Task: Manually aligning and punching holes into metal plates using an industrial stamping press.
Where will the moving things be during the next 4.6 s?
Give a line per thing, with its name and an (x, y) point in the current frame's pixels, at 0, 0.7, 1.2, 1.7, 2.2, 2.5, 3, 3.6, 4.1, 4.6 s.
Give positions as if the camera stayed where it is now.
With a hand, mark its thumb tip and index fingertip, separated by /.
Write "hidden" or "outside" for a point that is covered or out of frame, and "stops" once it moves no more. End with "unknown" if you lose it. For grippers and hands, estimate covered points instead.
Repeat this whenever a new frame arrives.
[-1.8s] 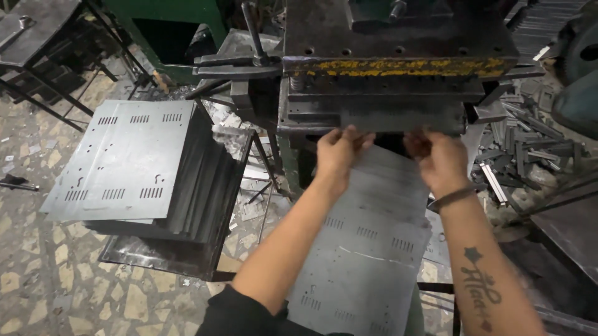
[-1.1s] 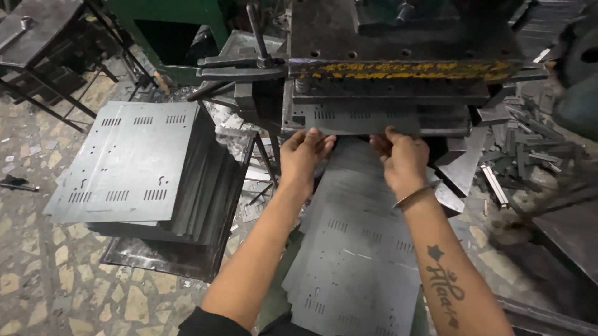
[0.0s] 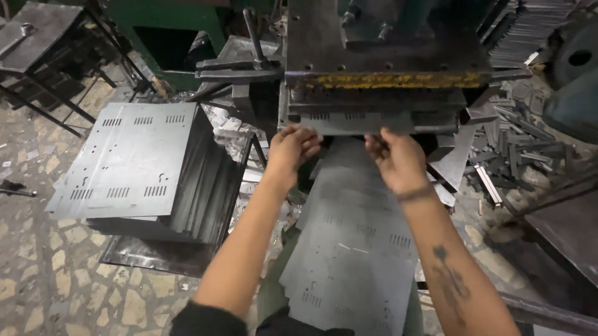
slotted grey metal plate: (356, 121) (359, 271) stops
slotted grey metal plate: (130, 157) (130, 157) (128, 169) (122, 204) (221, 174) (341, 162) (380, 119) (393, 119) (352, 120) (353, 118)
left hand: (308, 132)/(308, 129) (263, 214)/(262, 215) (69, 178)/(74, 193) (90, 273)/(87, 255) (179, 251)/(179, 229) (295, 182)/(298, 179) (332, 130)/(335, 134) (330, 131)/(333, 132) (301, 130)/(305, 132) (301, 129)/(307, 130)
right hand: (387, 132)/(383, 133) (413, 322)/(396, 333) (423, 285)/(405, 290) (372, 323)/(358, 333) outside (374, 223)/(362, 213) (401, 129)/(400, 130) (418, 129)/(416, 128) (387, 126)/(389, 129) (388, 123)/(390, 127)

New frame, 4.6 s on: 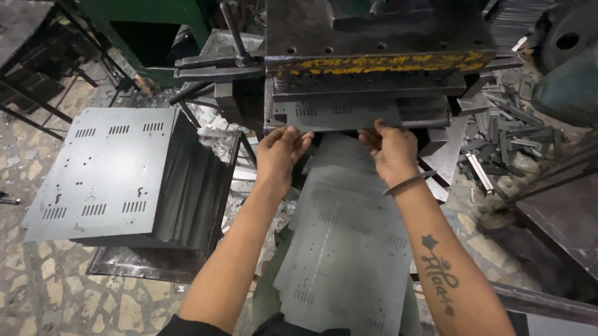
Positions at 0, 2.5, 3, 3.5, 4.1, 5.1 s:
slotted grey metal plate: (343, 114) (344, 266) stops
slotted grey metal plate: (107, 169) (26, 149) (80, 187) (42, 172) (362, 145) (339, 117)
slotted grey metal plate: hidden hidden (108, 234) (86, 188) stops
left hand: (288, 127)/(295, 128) outside/(16, 247) (25, 255)/(40, 263) outside (302, 172)/(316, 169) (282, 133)/(289, 133)

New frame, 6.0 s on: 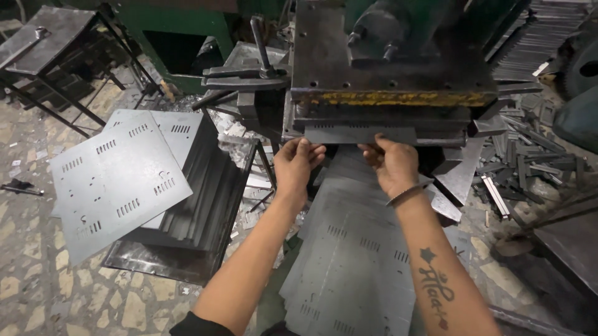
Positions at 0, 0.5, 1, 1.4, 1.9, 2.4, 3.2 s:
slotted grey metal plate: (360, 133) (372, 171) (359, 291) stops
slotted grey metal plate: (117, 177) (117, 177) (117, 177) (108, 190) (198, 180) (371, 153) (382, 132)
left hand: (301, 141)/(308, 140) (310, 214)/(317, 204) (283, 285)/(283, 272) (73, 226)/(53, 249) (143, 217)/(147, 212) (343, 164)/(339, 163) (334, 145)/(336, 145)
right hand: (378, 136)/(377, 140) (391, 229)/(378, 230) (379, 331)/(369, 331) (384, 298)/(369, 302) (348, 273)/(333, 276) (417, 165)/(420, 175) (409, 136)/(407, 140)

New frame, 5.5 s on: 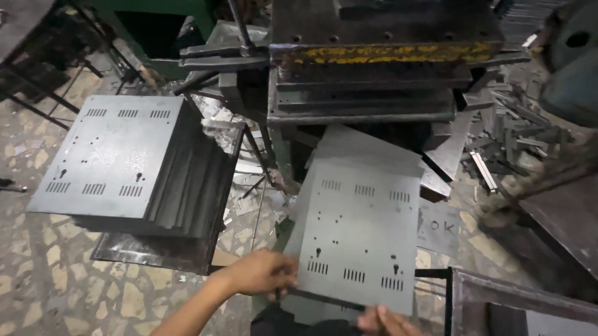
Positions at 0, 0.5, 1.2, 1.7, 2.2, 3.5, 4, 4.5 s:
slotted grey metal plate: (360, 233) (333, 267) (333, 267) (333, 267) (333, 267) (333, 267) (333, 267) hidden
slotted grey metal plate: (110, 151) (110, 151) (115, 166) (363, 130) (374, 104) (354, 108) (362, 190) (347, 263)
left hand: (292, 283)/(287, 281) (57, 118)/(55, 137) (79, 225)/(90, 214) (313, 146)/(312, 144) (324, 115)/(324, 119) (303, 111)/(306, 114) (304, 252)/(316, 226) (162, 146)/(165, 140)

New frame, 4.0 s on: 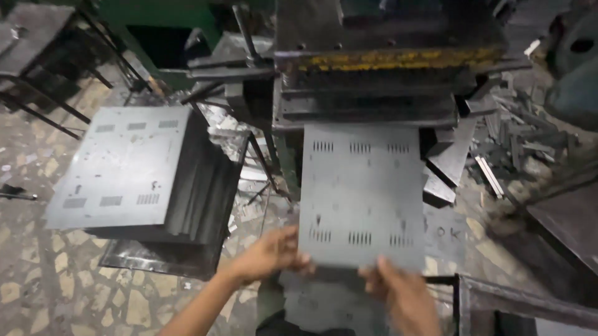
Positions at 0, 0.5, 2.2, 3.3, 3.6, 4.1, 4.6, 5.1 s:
slotted grey metal plate: (361, 194) (348, 266) stops
slotted grey metal plate: (124, 163) (124, 163) (43, 156) (385, 106) (384, 110) (343, 109) (343, 108) (346, 113)
left hand: (306, 257)/(316, 231) (164, 156)/(166, 150) outside (336, 119)/(334, 123) (329, 122)/(336, 122) (290, 121)/(300, 123) (293, 119)/(300, 121) (294, 118)/(301, 120)
right hand: (384, 263)/(375, 259) (392, 327)/outside (357, 286)/(351, 297) (414, 111)/(412, 114) (407, 111)/(405, 117) (364, 114)/(372, 116) stops

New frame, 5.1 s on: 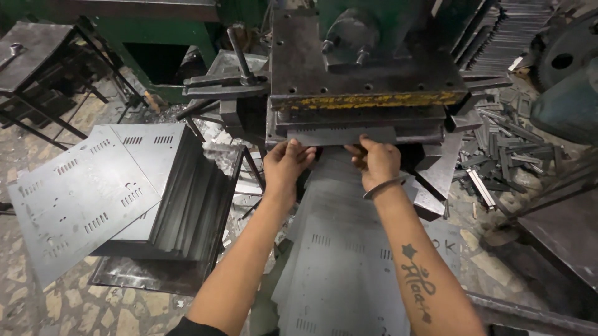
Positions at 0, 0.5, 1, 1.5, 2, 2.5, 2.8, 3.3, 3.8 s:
slotted grey metal plate: (341, 135) (353, 213) (343, 292) stops
slotted grey metal plate: (81, 198) (81, 198) (81, 198) (36, 237) (281, 180) (359, 134) (371, 133) (339, 133) (340, 132)
left hand: (290, 141)/(297, 142) (297, 278)/(310, 256) (239, 226)/(228, 215) outside (236, 199)/(244, 194) (312, 147)/(314, 149) (321, 146)/(321, 147) (290, 144)/(294, 147) (291, 143)/(294, 145)
right hand: (362, 135)/(368, 140) (380, 289)/(374, 278) (389, 319)/(379, 314) (375, 295)/(367, 304) (326, 255)/(314, 240) (385, 141)/(385, 145) (395, 136)/(393, 140) (362, 140)/(363, 144) (361, 140)/(362, 143)

